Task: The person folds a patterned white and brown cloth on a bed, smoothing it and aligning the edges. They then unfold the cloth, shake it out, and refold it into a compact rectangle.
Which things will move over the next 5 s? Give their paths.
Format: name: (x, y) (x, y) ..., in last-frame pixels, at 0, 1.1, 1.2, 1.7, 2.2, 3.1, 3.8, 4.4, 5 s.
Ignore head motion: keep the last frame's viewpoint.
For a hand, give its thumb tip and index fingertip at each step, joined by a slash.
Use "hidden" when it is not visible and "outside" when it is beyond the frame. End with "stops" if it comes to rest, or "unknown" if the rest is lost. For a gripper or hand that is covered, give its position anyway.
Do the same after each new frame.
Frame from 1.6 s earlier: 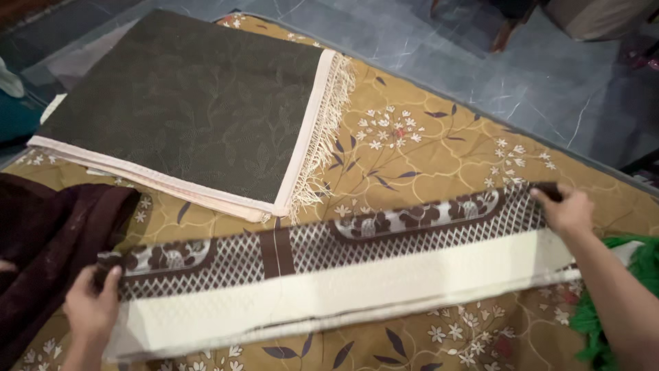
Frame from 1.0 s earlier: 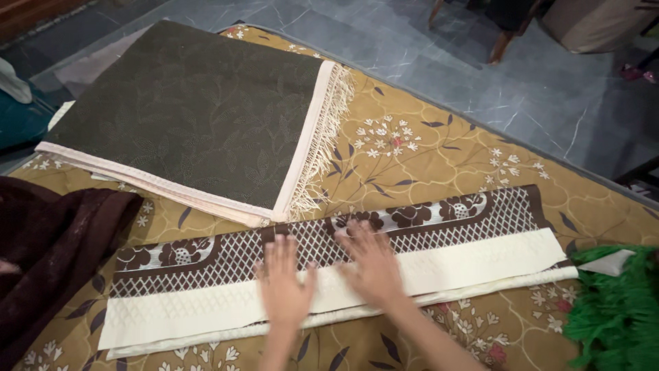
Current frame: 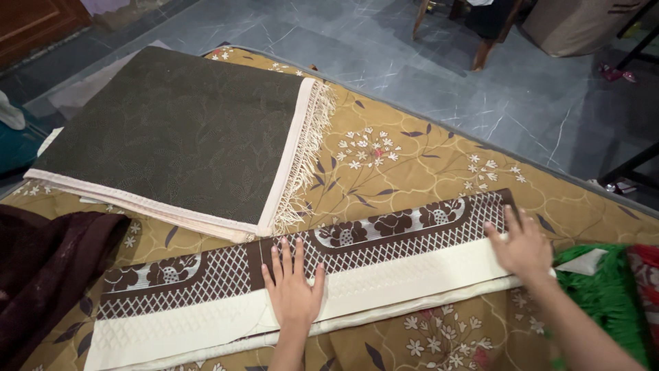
white and brown patterned cloth: (319, 280) (264, 298) (262, 298) (256, 303) (253, 299) (258, 299) (263, 295) (237, 301) (232, 306)
left hand: (320, 265)/(296, 239) (313, 270)/(298, 248) (303, 267)/(302, 255) (315, 265)/(309, 271) (314, 265)/(310, 271) (316, 267)/(310, 269) (328, 278)/(317, 270) (182, 309)/(182, 307) (198, 312)/(166, 307)
right hand: (486, 225)/(509, 202) (325, 284)/(334, 234) (318, 296)/(329, 245) (384, 284)/(386, 263) (410, 280)/(414, 274) (361, 272)/(363, 236) (340, 290)/(360, 249) (319, 329)/(305, 284) (336, 321)/(336, 282)

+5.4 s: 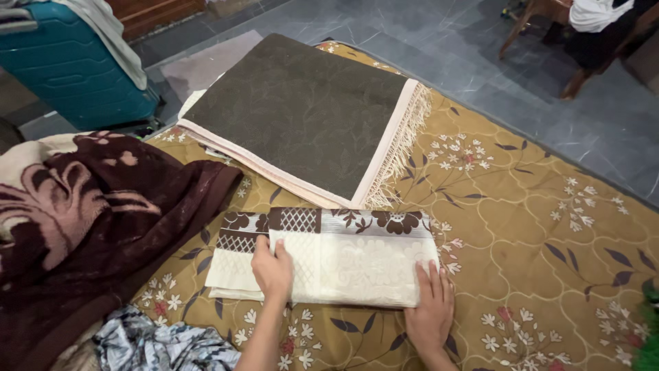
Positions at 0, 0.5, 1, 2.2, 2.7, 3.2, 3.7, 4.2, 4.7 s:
white and brown patterned cloth: (324, 258) (324, 256) (320, 258) (309, 259) (401, 264) (400, 271) (399, 267) (402, 272) (412, 206)
left hand: (280, 242)/(273, 247) (306, 238)/(312, 247) (288, 246)/(284, 244) (244, 246)/(235, 259) (323, 247)/(308, 236) (390, 266)/(379, 233) (394, 259)/(379, 228) (354, 244)/(347, 210) (332, 214)/(342, 197)
right hand: (408, 296)/(421, 263) (424, 288)/(444, 265) (424, 290)/(431, 266) (387, 251)/(393, 243) (487, 258)/(495, 242) (400, 270)/(401, 240) (426, 264)/(429, 235) (471, 248)/(456, 221) (514, 219)/(511, 209)

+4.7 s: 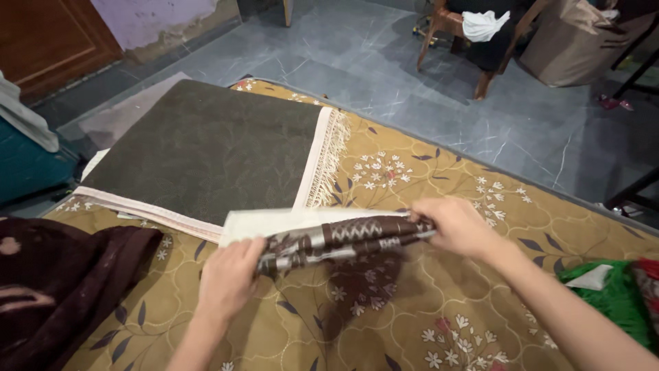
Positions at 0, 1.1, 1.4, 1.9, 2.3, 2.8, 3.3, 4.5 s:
white and brown patterned cloth: (329, 239) (343, 296) (347, 296) (348, 295) (348, 294) (350, 292) (350, 294) (343, 292)
left hand: (251, 266)/(257, 246) (331, 301)/(318, 271) (331, 305)/(319, 272) (333, 303)/(317, 272) (333, 304)/(318, 273) (331, 309)/(320, 276) (267, 345)/(279, 319) (246, 311)/(242, 313)
right hand: (426, 230)/(421, 222) (404, 270)/(412, 244) (330, 305)/(326, 275) (382, 259)/(404, 232) (356, 274)/(363, 240) (341, 361)/(335, 309) (349, 334)/(335, 308) (348, 346)/(327, 314)

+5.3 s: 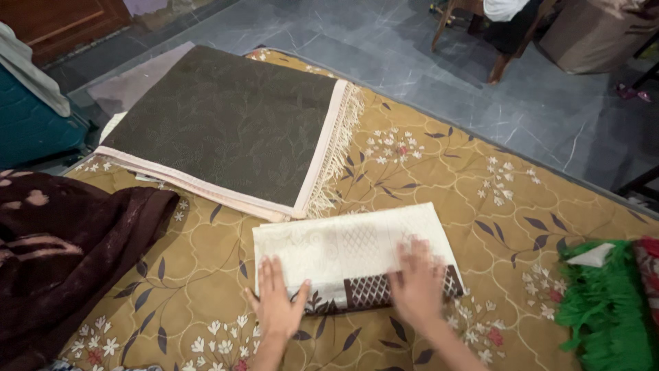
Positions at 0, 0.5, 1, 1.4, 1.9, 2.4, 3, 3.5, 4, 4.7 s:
white and brown patterned cloth: (355, 261) (360, 258) (358, 259) (357, 259) (381, 252) (397, 244) (413, 254) (381, 265) stops
left hand: (307, 282)/(274, 256) (304, 279)/(269, 256) (290, 276)/(255, 259) (286, 260)/(285, 259) (340, 235)/(305, 200) (438, 253)/(428, 208) (381, 240)/(362, 210) (360, 308)/(350, 276) (369, 316)/(354, 276) (347, 270)/(342, 279)
right hand: (388, 268)/(400, 238) (356, 223)/(373, 198) (309, 322)/(333, 258) (331, 312)/(350, 261) (332, 290)/(354, 266) (369, 283)/(356, 284) (393, 284)/(395, 283) (409, 268)/(413, 273) (432, 267)/(432, 266) (410, 268)/(410, 267)

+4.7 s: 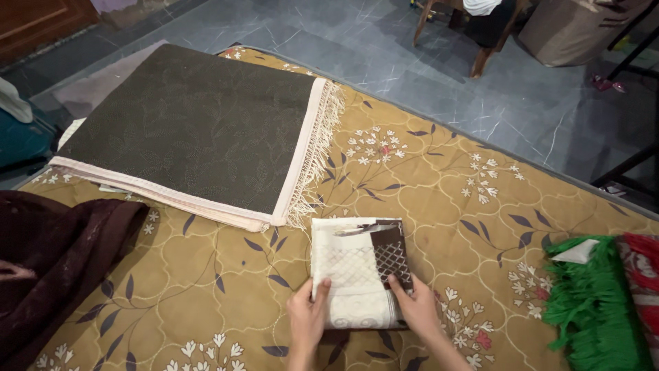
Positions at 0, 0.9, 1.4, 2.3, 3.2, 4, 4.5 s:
white and brown patterned cloth: (360, 273) (358, 273) (358, 268) (357, 265) (360, 243) (503, 287) (641, 357)
left hand: (327, 282)/(323, 290) (318, 267)/(310, 271) (322, 263)/(323, 283) (312, 267)/(320, 280) (309, 263)/(304, 259) (461, 297)/(462, 288) (635, 368)/(595, 340)
right hand: (391, 276)/(391, 274) (343, 251)/(346, 231) (350, 231)/(359, 225) (337, 246)/(327, 218) (357, 289)/(350, 245) (611, 264)/(541, 274) outside

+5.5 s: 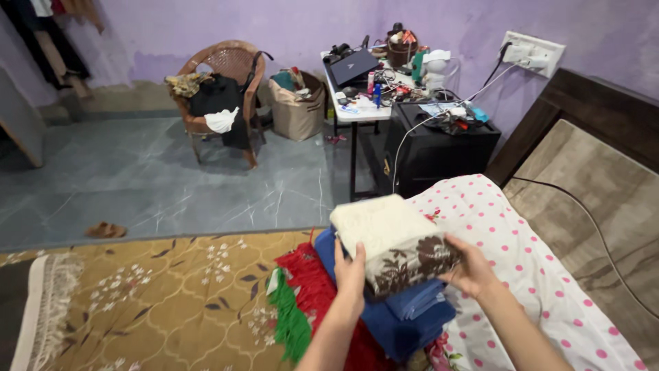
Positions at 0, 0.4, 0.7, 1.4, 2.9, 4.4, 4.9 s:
dark olive fringed mat: (23, 314) (23, 314) (23, 314) (23, 314) (23, 314) outside outside
left hand: (361, 245)/(343, 237) (373, 250)/(367, 248) (368, 263)/(366, 263) (384, 254)/(358, 233) (14, 362)/(4, 355) outside outside
right hand: (447, 237)/(434, 239) (453, 235)/(441, 235) (441, 250)/(436, 250) (396, 246)/(395, 220) (41, 334)/(56, 325) outside outside

